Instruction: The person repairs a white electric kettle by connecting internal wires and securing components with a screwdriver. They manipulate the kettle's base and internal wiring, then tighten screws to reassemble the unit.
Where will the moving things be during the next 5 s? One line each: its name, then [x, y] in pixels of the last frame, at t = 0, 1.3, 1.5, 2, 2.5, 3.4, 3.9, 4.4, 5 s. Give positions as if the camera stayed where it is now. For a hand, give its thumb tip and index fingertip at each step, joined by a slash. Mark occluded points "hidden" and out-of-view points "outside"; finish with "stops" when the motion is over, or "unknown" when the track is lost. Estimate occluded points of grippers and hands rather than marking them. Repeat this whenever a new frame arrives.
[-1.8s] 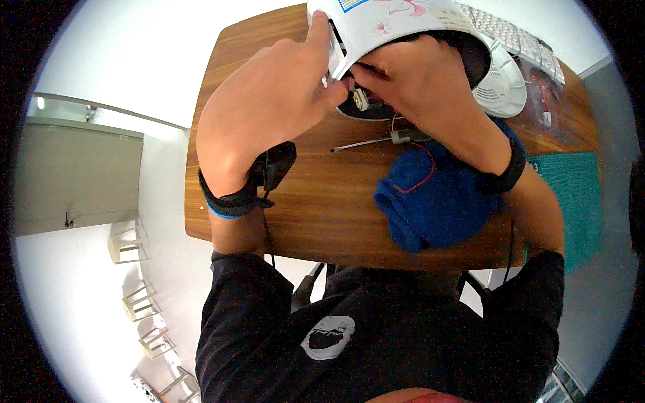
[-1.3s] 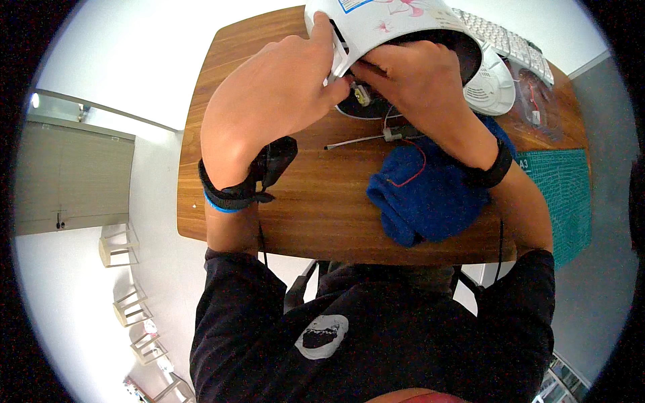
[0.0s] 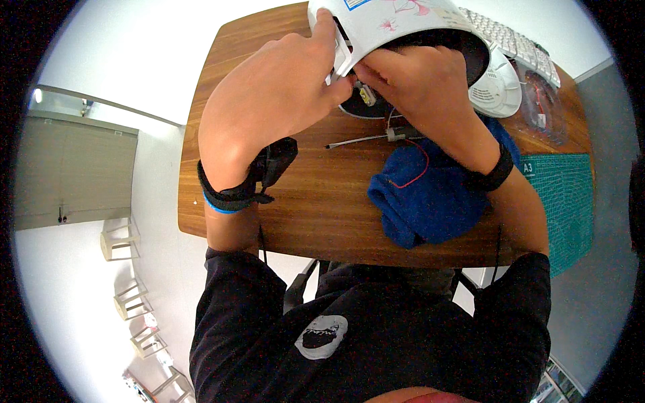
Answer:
left hand: [338, 83]/[310, 33] [341, 83]/[311, 25] [347, 83]/[317, 19] [339, 84]/[309, 28] [338, 86]/[310, 30] [353, 84]/[308, 26] [354, 87]/[321, 16] [354, 87]/[318, 18] [356, 84]/[322, 11]

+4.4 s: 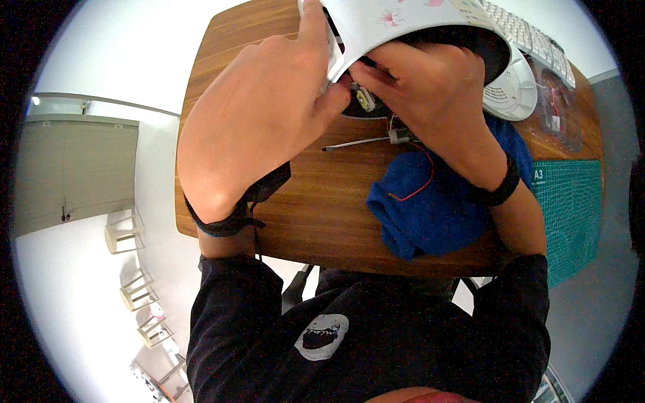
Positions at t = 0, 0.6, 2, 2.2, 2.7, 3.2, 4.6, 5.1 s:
white floral electric kettle body: [405, 26] [409, 24] [407, 26] [407, 26] [406, 25] [405, 27] [407, 36] [409, 39]
left hand: [347, 91]/[303, 6] [349, 86]/outside [340, 93]/[302, 10] [343, 88]/[305, 10] [337, 90]/[300, 12] [342, 95]/[301, 9] [335, 96]/[301, 17] [329, 90]/[341, 13]
right hand: [357, 66]/[367, 61] [365, 70]/[364, 66] [355, 66]/[368, 59] [358, 67]/[374, 56] [356, 69]/[371, 62] [356, 73]/[366, 59] [361, 84]/[369, 67] [377, 107]/[378, 83]

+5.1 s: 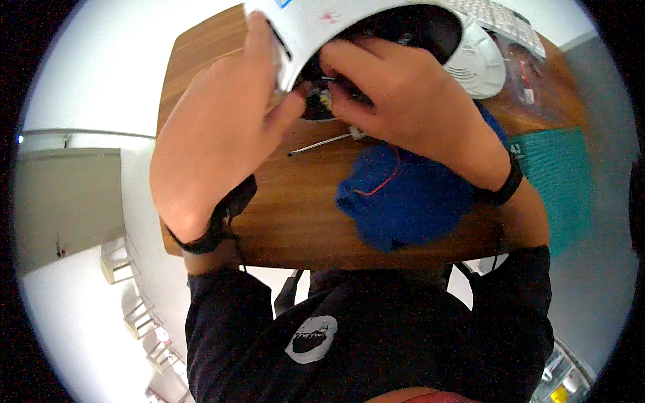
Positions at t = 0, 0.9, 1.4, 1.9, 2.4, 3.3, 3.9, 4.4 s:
white floral electric kettle body: [358, 22] [362, 45] [352, 54] [356, 40] [364, 58] [347, 62] [346, 63] [331, 62]
gray-handled screwdriver: [355, 133] [355, 133] [355, 133] [355, 133] [355, 133] [366, 135] [379, 112] [360, 113]
short white wire: [329, 79] [495, 66] stops
left hand: [284, 86]/[286, 9] [293, 97]/[283, 27] [282, 110]/[283, 27] [255, 117]/[249, 29] [273, 113]/[255, 25] [275, 98]/[266, 29] [250, 97]/[254, 35] [246, 109]/[240, 99]
right hand: [335, 97]/[332, 72] [514, 77]/[517, 70] [469, 110]/[478, 106] [361, 101]/[356, 84] [378, 132]/[364, 106] [402, 140]/[388, 115] [421, 124]/[399, 91] [398, 134]/[387, 110]

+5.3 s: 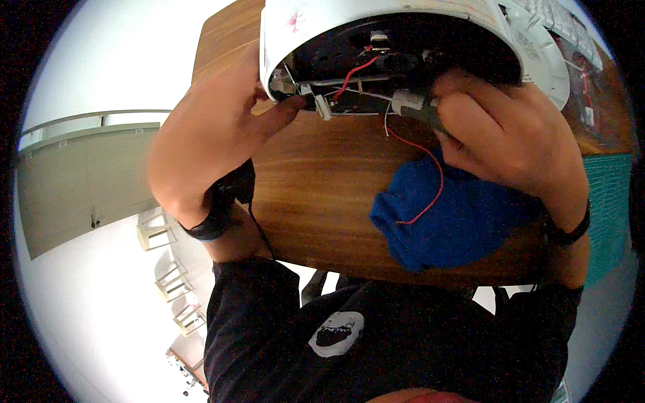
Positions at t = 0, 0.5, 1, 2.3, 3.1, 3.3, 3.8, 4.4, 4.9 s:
white floral electric kettle body: [388, 35] [406, 17] [424, 4] [407, 1] [414, 9] [415, 14] [417, 15] [417, 14] [425, 15]
gray-handled screwdriver: [400, 101] [413, 80] [439, 92] [464, 28] [471, 46] [469, 46] [480, 48] stops
left hand: [292, 100]/[283, 68] [298, 45]/outside [369, 30]/outside outside [315, 43]/outside [311, 25]/outside [285, 46]/outside [290, 12]/outside [304, 33]/outside
right hand: [453, 129]/[454, 113] [466, 100]/[463, 66] [475, 107]/[467, 72] [493, 58]/[501, 24] [481, 67]/[457, 18] [484, 68]/[460, 20] [490, 67]/[467, 21] [491, 73]/[468, 25] [490, 72]/[471, 27]

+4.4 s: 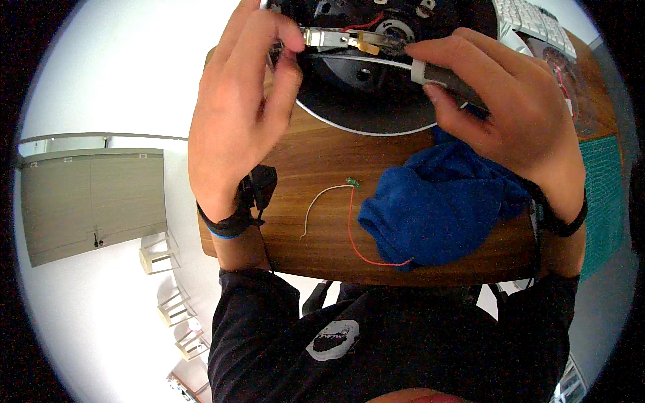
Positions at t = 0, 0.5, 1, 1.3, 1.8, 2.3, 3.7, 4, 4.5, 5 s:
gray-handled screwdriver: [416, 71] [417, 70] [418, 69] [413, 69] [417, 71] [415, 71] [413, 67] [415, 65] [412, 71] [402, 69]
left hand: [290, 53]/outside [301, 70]/[307, 33] [286, 84]/outside [285, 83]/outside [282, 84]/outside [300, 83]/outside [280, 82]/outside [282, 83]/outside [278, 86]/outside [281, 69]/[284, 41]
right hand: [445, 85]/[419, 51] [444, 84]/[421, 51] [447, 84]/[419, 51] [438, 83]/[439, 65] [431, 79]/[435, 65] [433, 92]/[432, 63] [428, 81]/[420, 48] [430, 84]/[428, 55] [427, 81]/[421, 58] [423, 86]/[416, 65]

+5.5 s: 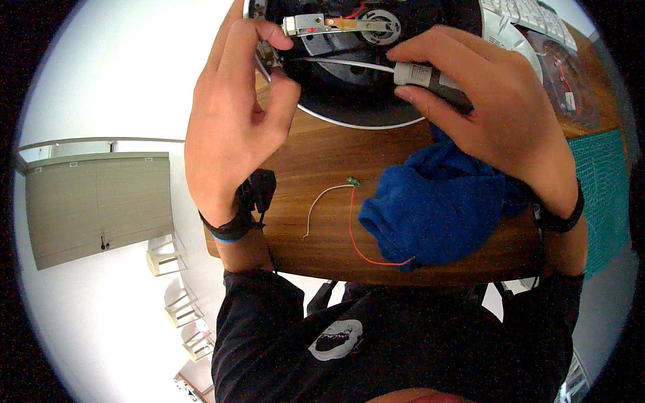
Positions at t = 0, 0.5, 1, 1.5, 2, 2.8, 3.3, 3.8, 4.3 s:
left hand: [278, 71]/[278, 40] [277, 74]/[276, 29] [280, 73]/[280, 43] [277, 87]/outside [276, 88]/outside [282, 90]/outside [276, 91]/outside [279, 87]/outside [273, 91]/outside
right hand: [413, 88]/[398, 55] [413, 84]/[400, 53] [412, 87]/[414, 65] [410, 86]/[402, 57] [409, 87]/[396, 57] [407, 89]/[405, 63] [409, 87]/[406, 66] [409, 90]/[402, 65] [406, 88]/[398, 67]

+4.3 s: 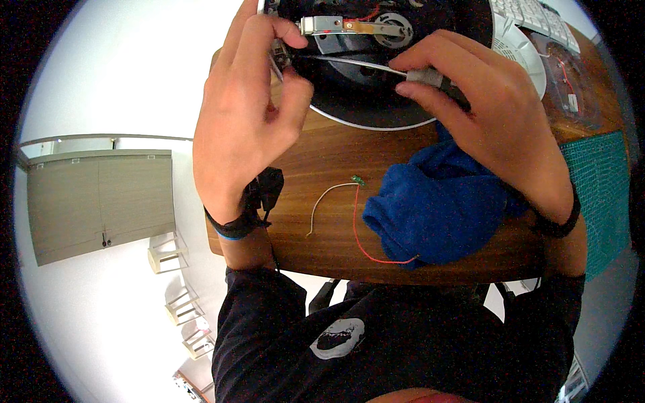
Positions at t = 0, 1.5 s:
left hand: [280, 87]/outside [297, 84]/[298, 30]

